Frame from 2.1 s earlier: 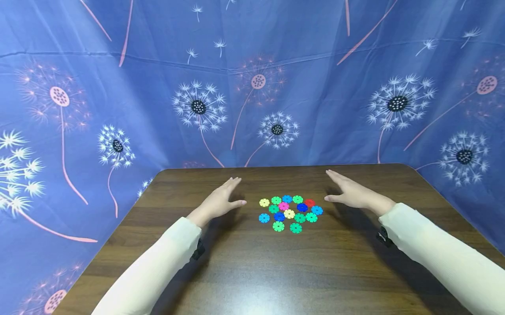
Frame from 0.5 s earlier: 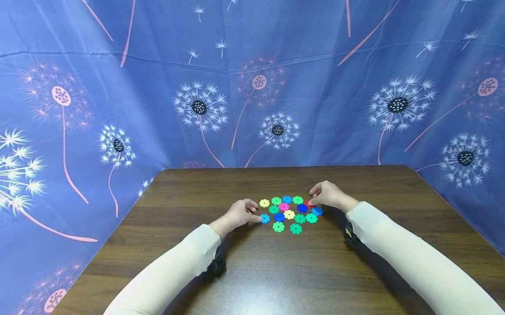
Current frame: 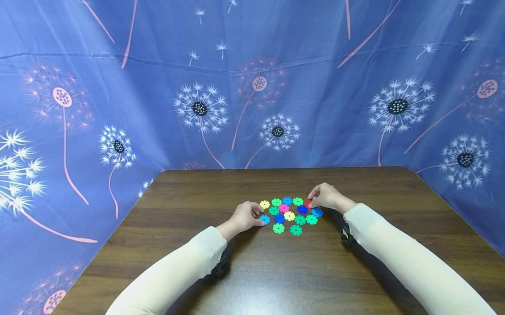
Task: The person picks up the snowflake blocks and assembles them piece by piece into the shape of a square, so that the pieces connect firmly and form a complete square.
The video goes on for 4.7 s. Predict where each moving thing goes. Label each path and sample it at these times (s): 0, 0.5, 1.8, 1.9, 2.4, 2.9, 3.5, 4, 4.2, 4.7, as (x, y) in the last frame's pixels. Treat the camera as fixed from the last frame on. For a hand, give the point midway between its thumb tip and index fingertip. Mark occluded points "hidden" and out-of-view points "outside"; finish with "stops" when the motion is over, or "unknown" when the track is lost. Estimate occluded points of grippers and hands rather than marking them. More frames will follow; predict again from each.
light blue snowflake block: (265, 220) (264, 219) (266, 203) (266, 201) (266, 199) (268, 200) (271, 205) stops
red snowflake block: (310, 205) (309, 203) (304, 196) (301, 196) (292, 198) (284, 201) (280, 206) stops
left hand: (268, 221) (268, 222) (269, 203) (270, 201) (270, 199) (272, 201) (275, 205) stops
right hand: (315, 205) (313, 206) (308, 197) (306, 196) (296, 198) (289, 202) (284, 206) (281, 211) (283, 209) (295, 203)

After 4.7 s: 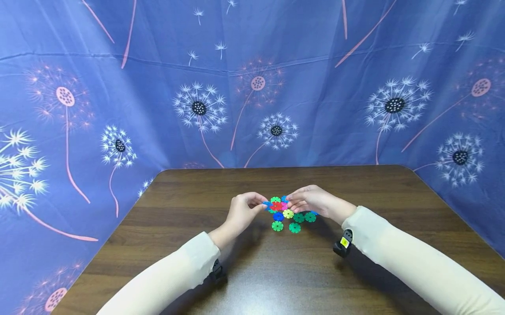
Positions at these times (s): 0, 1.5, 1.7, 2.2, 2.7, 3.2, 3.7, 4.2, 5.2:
green snowflake block: (310, 216) (310, 216) (309, 215) (309, 216) (309, 213) (302, 207) (297, 207) (289, 209) (288, 210)
right hand: (293, 200) (313, 215) (314, 218) (314, 220) (314, 214) (308, 206) (302, 208) (293, 210) (291, 211)

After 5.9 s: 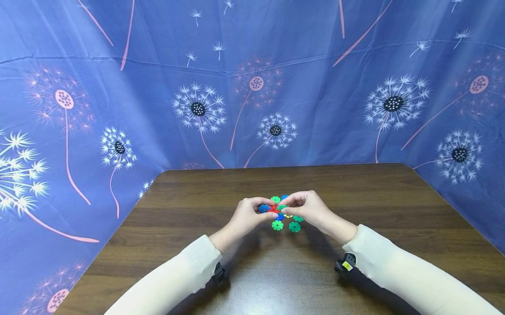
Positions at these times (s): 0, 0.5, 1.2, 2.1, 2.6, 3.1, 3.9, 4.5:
dark blue snowflake block: (300, 207) (300, 207) (300, 208) (299, 205) (296, 200) (291, 202) (285, 207) (282, 207)
right hand: (285, 210) (296, 197) (302, 202) (305, 206) (303, 201) (299, 201) (292, 206) (289, 206)

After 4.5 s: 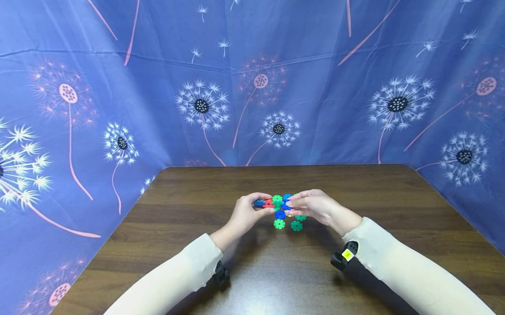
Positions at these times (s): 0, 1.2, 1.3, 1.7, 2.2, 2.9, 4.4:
right hand: (292, 205) (305, 190) (305, 189) (302, 189) (302, 192) (302, 198) (302, 204)

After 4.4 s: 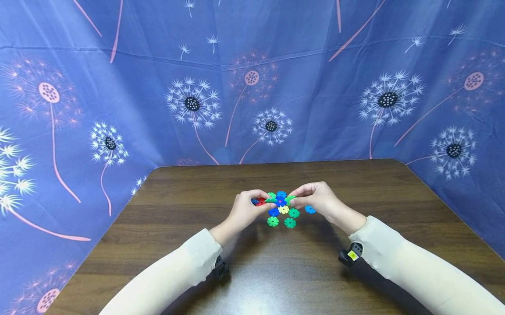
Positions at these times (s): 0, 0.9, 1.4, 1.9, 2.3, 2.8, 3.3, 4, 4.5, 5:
light blue snowflake block: (255, 201) (255, 203) (256, 201) (257, 203) (257, 213) (257, 226) stops
red snowflake block: (261, 201) (261, 203) (261, 200) (262, 203) (261, 210) (260, 219) stops
green snowflake block: (271, 200) (270, 203) (270, 201) (271, 199) (268, 205) (266, 214) (263, 212) stops
light green snowflake block: (290, 199) (289, 202) (289, 200) (289, 195) (284, 198) (273, 199) (269, 198) (260, 199) stops
left hand: (278, 204) (279, 207) (279, 205) (283, 204) (288, 204) (282, 206) (275, 202) (267, 200) stops
right hand: (295, 201) (294, 204) (294, 203) (293, 198) (287, 200) (283, 198) (287, 198) (294, 210) (297, 216) (295, 214)

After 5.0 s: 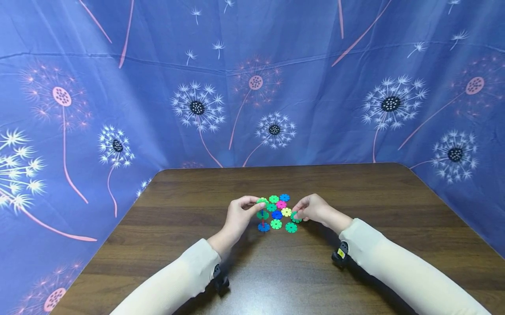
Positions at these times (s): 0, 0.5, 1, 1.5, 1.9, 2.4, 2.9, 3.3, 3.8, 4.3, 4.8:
green snowflake block: (296, 217) (284, 208) (275, 206) (274, 209) stops
left hand: (269, 204) (268, 206) (270, 207) (271, 209) (272, 209) (280, 209) stops
right hand: (298, 217) (288, 207) (283, 206) (281, 207) (280, 209) (280, 209) (297, 198) (308, 200) (318, 210) (320, 215) (320, 215)

